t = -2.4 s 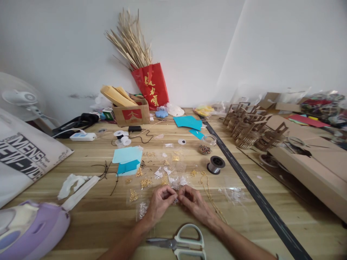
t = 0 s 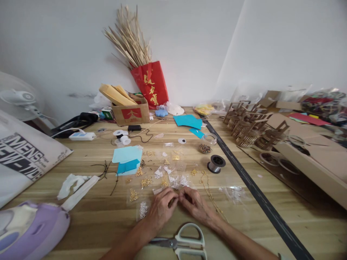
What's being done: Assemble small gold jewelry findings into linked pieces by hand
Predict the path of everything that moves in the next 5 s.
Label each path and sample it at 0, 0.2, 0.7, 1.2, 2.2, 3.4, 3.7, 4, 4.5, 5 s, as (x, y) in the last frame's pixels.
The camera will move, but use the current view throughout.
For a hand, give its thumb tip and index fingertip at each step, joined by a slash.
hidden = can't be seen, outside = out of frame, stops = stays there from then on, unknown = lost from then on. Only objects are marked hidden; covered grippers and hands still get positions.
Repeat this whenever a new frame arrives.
left hand: (176, 198)/(179, 203) (176, 198)/(179, 203) (175, 199)/(178, 200) (178, 198)/(178, 199) (177, 197)/(177, 197) (178, 197)/(179, 201) stops

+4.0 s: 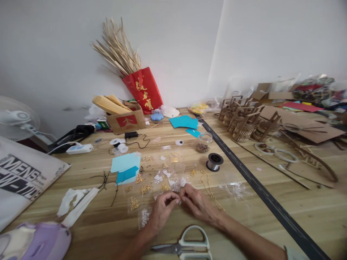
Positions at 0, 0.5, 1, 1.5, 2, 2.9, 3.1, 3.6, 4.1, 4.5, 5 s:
small beaded ring on clear thread: (179, 201) (180, 203) (180, 201) (177, 197) (175, 195) (175, 200) (175, 200) (176, 198) (179, 204) (181, 202) (180, 205)
left hand: (180, 199)/(182, 204) (180, 202)/(181, 204) (179, 202)/(180, 205) (177, 195)/(176, 199) (174, 191)/(171, 195) (175, 192)/(173, 196) (175, 192)/(172, 196) (176, 193)/(174, 196) (180, 197)/(179, 198) (179, 199)/(180, 198) (184, 210)/(184, 205)
right hand: (183, 197)/(182, 202) (181, 198)/(183, 203) (180, 199)/(183, 205) (182, 195)/(184, 199) (183, 196)/(184, 200) (183, 199)/(180, 204) (184, 199)/(181, 206) (183, 199)/(181, 204) (183, 197)/(184, 201) (186, 190)/(186, 193) (187, 191)/(185, 193)

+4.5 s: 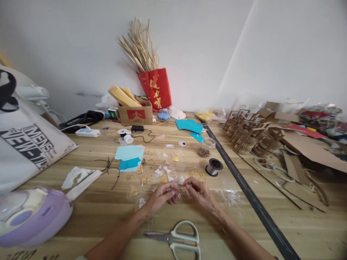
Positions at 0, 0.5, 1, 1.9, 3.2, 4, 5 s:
left hand: (178, 192)/(178, 192) (180, 203)/(181, 200) (174, 195)/(176, 196) (174, 192)/(174, 194) (177, 194)/(176, 193) (174, 196)/(179, 199) (170, 192)/(170, 198)
right hand: (186, 185)/(184, 189) (186, 186)/(184, 188) (187, 184)/(186, 188) (179, 197)/(177, 192) (178, 198)/(178, 204) (180, 204)/(178, 205) (184, 201)/(187, 206)

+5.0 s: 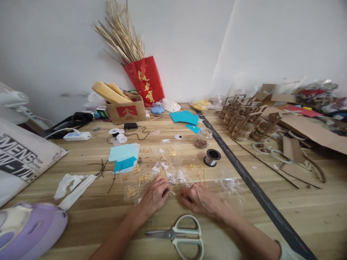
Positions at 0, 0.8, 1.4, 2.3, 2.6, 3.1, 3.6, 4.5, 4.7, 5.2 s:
left hand: (169, 189)/(169, 194) (170, 193)/(171, 194) (172, 196)/(171, 198) (166, 196)/(168, 203) (166, 195)/(168, 201) (168, 194)/(167, 197) (169, 196)/(169, 199) (172, 198)/(170, 201) (171, 196)/(169, 199) (170, 195)/(168, 197)
right hand: (183, 196)/(187, 201) (178, 198)/(176, 191) (175, 198)/(173, 198) (173, 200)/(169, 201) (175, 199)/(169, 199) (177, 194)/(175, 198) (177, 188)/(178, 192) (175, 189)/(178, 193) stops

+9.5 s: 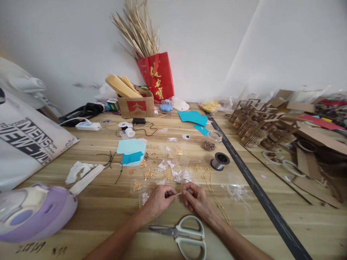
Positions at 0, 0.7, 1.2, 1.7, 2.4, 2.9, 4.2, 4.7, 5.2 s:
white-handled scissors: (179, 233) (179, 233) (179, 233) (179, 233) (184, 234) (203, 231) (197, 215) (193, 203) (192, 198)
small beaded ring on clear thread: (179, 194) (177, 200) (180, 194) (178, 194) (177, 195) (177, 196) (174, 182) stops
left hand: (175, 196)/(178, 200) (172, 196)/(173, 200) (173, 195)/(174, 198) (172, 199)/(173, 202) (171, 200)/(173, 203) (171, 198)/(173, 202) (171, 180)/(169, 182) stops
right hand: (182, 190)/(184, 195) (183, 190)/(183, 190) (190, 185)/(189, 186) (193, 209)/(189, 202) (199, 238)/(186, 228) (214, 242)/(204, 236) (198, 233)/(191, 210) (195, 213)/(189, 196) (194, 206)/(189, 190)

